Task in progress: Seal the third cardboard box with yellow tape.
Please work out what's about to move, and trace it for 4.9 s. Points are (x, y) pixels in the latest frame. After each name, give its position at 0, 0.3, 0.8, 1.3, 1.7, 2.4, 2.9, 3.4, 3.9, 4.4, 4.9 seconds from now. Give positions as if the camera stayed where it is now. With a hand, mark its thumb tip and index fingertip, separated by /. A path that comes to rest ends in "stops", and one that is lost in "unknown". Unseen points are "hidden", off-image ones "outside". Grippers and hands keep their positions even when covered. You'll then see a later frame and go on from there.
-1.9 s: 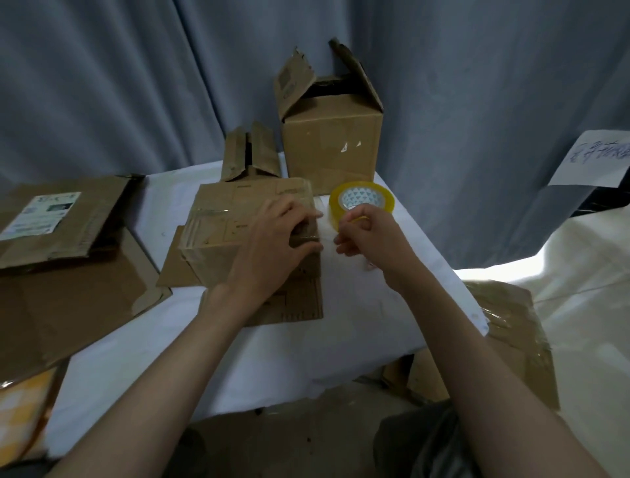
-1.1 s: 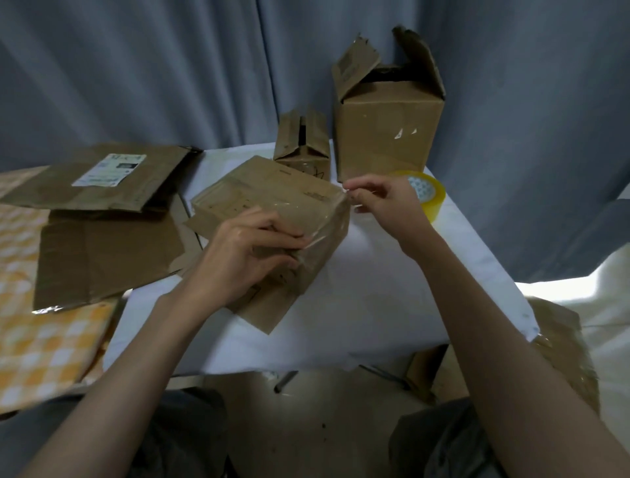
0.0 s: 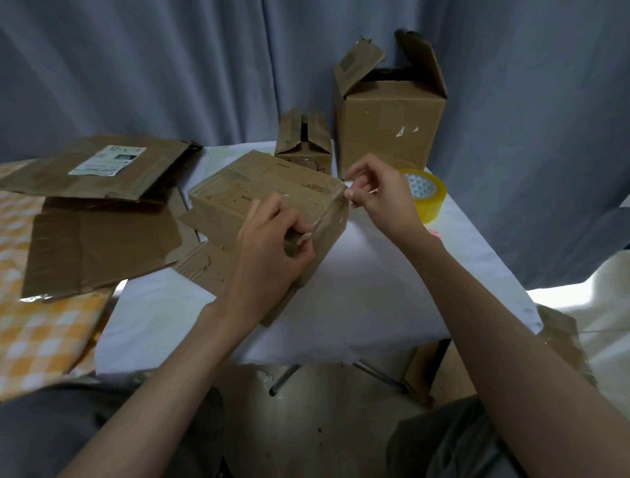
small taped cardboard box: (266, 217) (267, 217) (267, 217) (268, 216) (265, 216) (265, 219) (288, 216) (287, 210) (304, 216) (296, 220) (296, 220)
yellow tape roll: (417, 195) (417, 195) (417, 195) (417, 195) (417, 195) (417, 195) (417, 195) (409, 193) (444, 153) (424, 243) (417, 296)
left hand: (304, 240)/(298, 239) (317, 228)/(307, 220) (322, 219)/(313, 222) (315, 237)/(310, 213) (304, 247)/(309, 212) (317, 226)/(318, 208) (283, 211)/(280, 178) (245, 217)/(247, 200) (326, 232)/(316, 228) (402, 200)/(411, 179) (352, 201)/(358, 208)
right hand: (350, 192)/(349, 181) (348, 198)/(338, 184) (325, 210)/(330, 191) (349, 195)/(343, 180) (322, 205)/(334, 179) (330, 220)/(317, 206) (358, 189)/(345, 189) (405, 214)/(402, 193) (441, 180)/(453, 147) (433, 263)/(417, 240) (414, 231)/(407, 259)

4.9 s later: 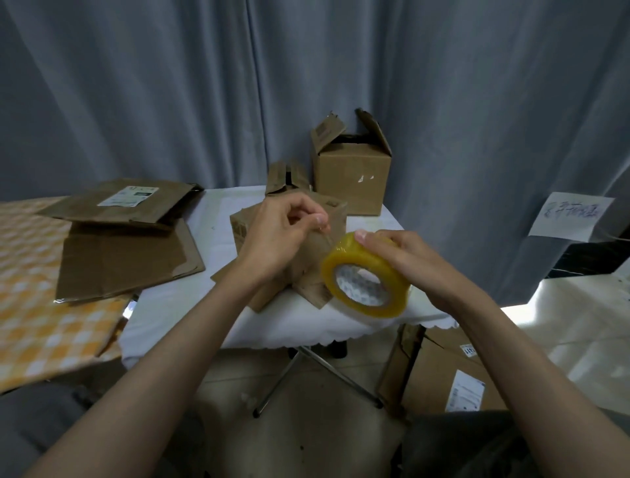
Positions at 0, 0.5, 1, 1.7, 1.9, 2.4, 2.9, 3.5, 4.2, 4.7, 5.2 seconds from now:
small taped cardboard box: (288, 241) (288, 241) (288, 241) (288, 241) (288, 241) (288, 241) (281, 231) (283, 231) (280, 221) (279, 217) (279, 216)
yellow tape roll: (364, 277) (308, 283) (314, 269) (308, 257) (307, 259) (309, 263) (311, 266) (335, 278) (335, 258) stops
small pink cutter: hidden hidden hidden hidden hidden hidden hidden hidden hidden (375, 227) (309, 220)
left hand: (320, 216)/(325, 221) (266, 233)/(264, 230) (223, 196)/(223, 195) (231, 214)/(231, 211) (236, 215)/(234, 217) (239, 212)/(222, 196) (264, 255)/(270, 226) (290, 280)/(287, 229) (319, 252)/(291, 220) (329, 238)/(292, 224) (331, 237)/(290, 217)
right hand: (356, 231)/(357, 254) (311, 255)/(306, 271) (305, 238)/(308, 255) (293, 228)/(309, 248) (292, 229)/(309, 249) (293, 234)/(308, 250) (297, 237)/(308, 251) (309, 240)/(331, 253) (382, 242)/(369, 241) (370, 231)/(376, 230) (315, 231)/(306, 223)

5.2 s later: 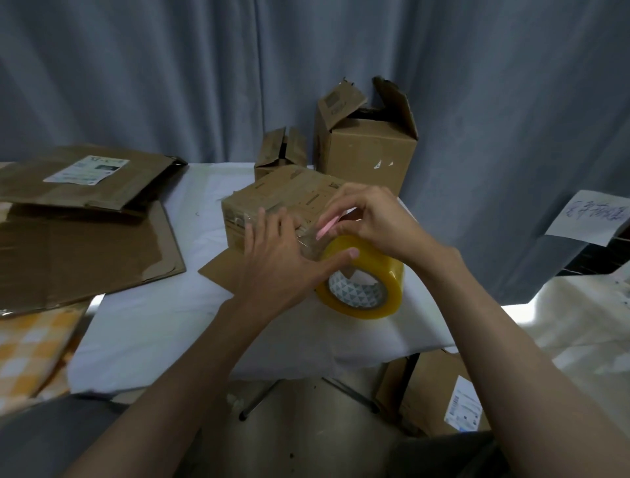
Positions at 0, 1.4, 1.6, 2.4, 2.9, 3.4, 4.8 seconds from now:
yellow tape roll: (359, 278) (359, 279) (359, 280) (371, 288) (371, 293) (369, 281) (402, 225)
small pink cutter: (328, 228) hidden hidden hidden hidden hidden (387, 265)
left hand: (353, 249)/(296, 213) (353, 250)/(296, 215) (352, 249)/(296, 215) (312, 233)/(295, 223) (362, 242)/(360, 242) (344, 225)/(353, 227) (288, 236)/(297, 217)
right hand: (329, 235)/(318, 225) (312, 232)/(318, 242) (321, 242)/(318, 244) (356, 232)/(348, 234) (368, 235)/(362, 235) (361, 250)/(359, 234) (397, 244)/(388, 221)

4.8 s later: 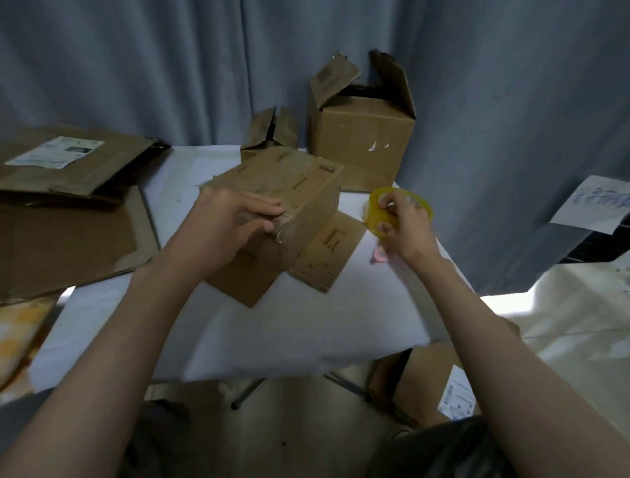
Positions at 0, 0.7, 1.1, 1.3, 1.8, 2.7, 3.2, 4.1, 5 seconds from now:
small taped cardboard box: (279, 209) (275, 224) (272, 228) (271, 227) (282, 234) (285, 229) (285, 231) (284, 218) (249, 212)
left hand: (271, 224)/(280, 204) (315, 237)/(313, 227) (238, 215)/(230, 192) (220, 218)/(233, 217) (246, 254)/(241, 242) (306, 240)/(294, 226) (252, 228)/(254, 208) (245, 233)/(239, 230) (232, 218)/(217, 209)
right hand: (392, 233)/(382, 208) (320, 222)/(336, 231) (313, 223)/(326, 225) (323, 219)/(331, 215) (344, 242)/(344, 233) (347, 244)/(334, 228) (348, 235)/(344, 229) (331, 189)/(328, 185) (313, 205)/(322, 170)

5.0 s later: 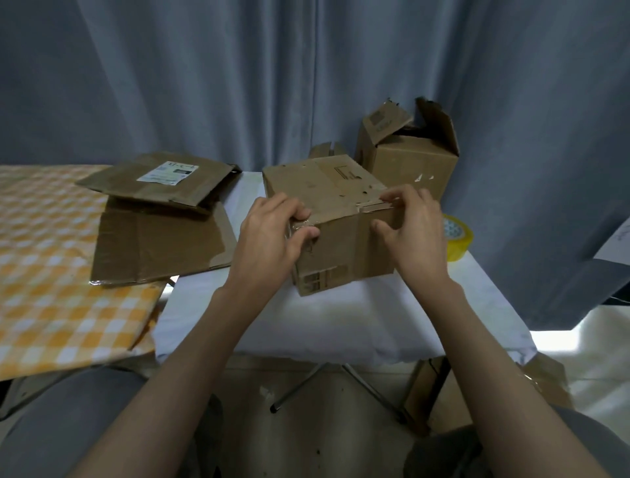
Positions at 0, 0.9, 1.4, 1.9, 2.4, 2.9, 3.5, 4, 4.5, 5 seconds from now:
small taped cardboard box: (333, 222) (347, 234) (343, 234) (355, 224) (356, 215) (359, 209) (360, 209) (353, 212) (351, 216) (349, 221)
left hand: (316, 227)/(305, 219) (312, 214)/(321, 182) (292, 202)/(298, 200) (325, 163)/(318, 174) (310, 148)/(307, 161) (328, 166)/(305, 150) (350, 179)/(326, 155) (301, 202)/(319, 160) (321, 222)/(329, 199) (340, 207)/(320, 180)
right hand: (376, 221)/(386, 194) (386, 193)/(385, 205) (394, 231)/(399, 234) (417, 222)/(420, 206) (427, 200)/(428, 193) (401, 191)/(418, 210) (416, 199)/(414, 199) (416, 202)/(415, 205) (399, 178)/(389, 207) (393, 211)/(386, 214)

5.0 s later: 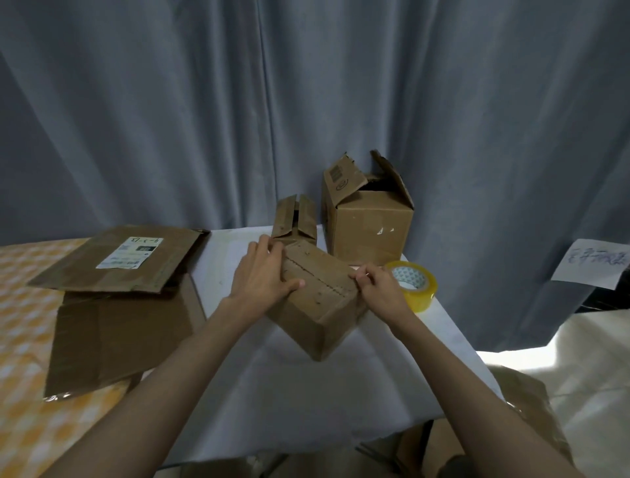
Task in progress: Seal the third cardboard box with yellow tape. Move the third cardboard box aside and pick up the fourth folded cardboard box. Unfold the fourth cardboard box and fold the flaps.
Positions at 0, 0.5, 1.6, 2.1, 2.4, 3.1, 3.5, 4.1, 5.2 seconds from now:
small taped cardboard box: (313, 298) (233, 293) (234, 239) (232, 246) stops
cardboard box with white and green label: (124, 259) (124, 259) (124, 259) (123, 270) (123, 275) (132, 210) (281, 268) (292, 303) (274, 326)
left hand: (304, 279)/(283, 251) (254, 308)/(224, 263) (216, 240)/(198, 220) (172, 291)/(133, 270) (145, 272)/(135, 278) (66, 205)/(53, 223) (238, 242)/(227, 248) (255, 287)/(250, 295) (240, 319)/(230, 285)
right hand: (356, 276)/(350, 280) (271, 302)/(270, 264) (247, 238)/(249, 213) (172, 292)/(167, 290) (175, 276)/(171, 283) (177, 221)/(172, 223) (345, 250)/(334, 253) (339, 292)/(332, 294) (321, 316)/(327, 279)

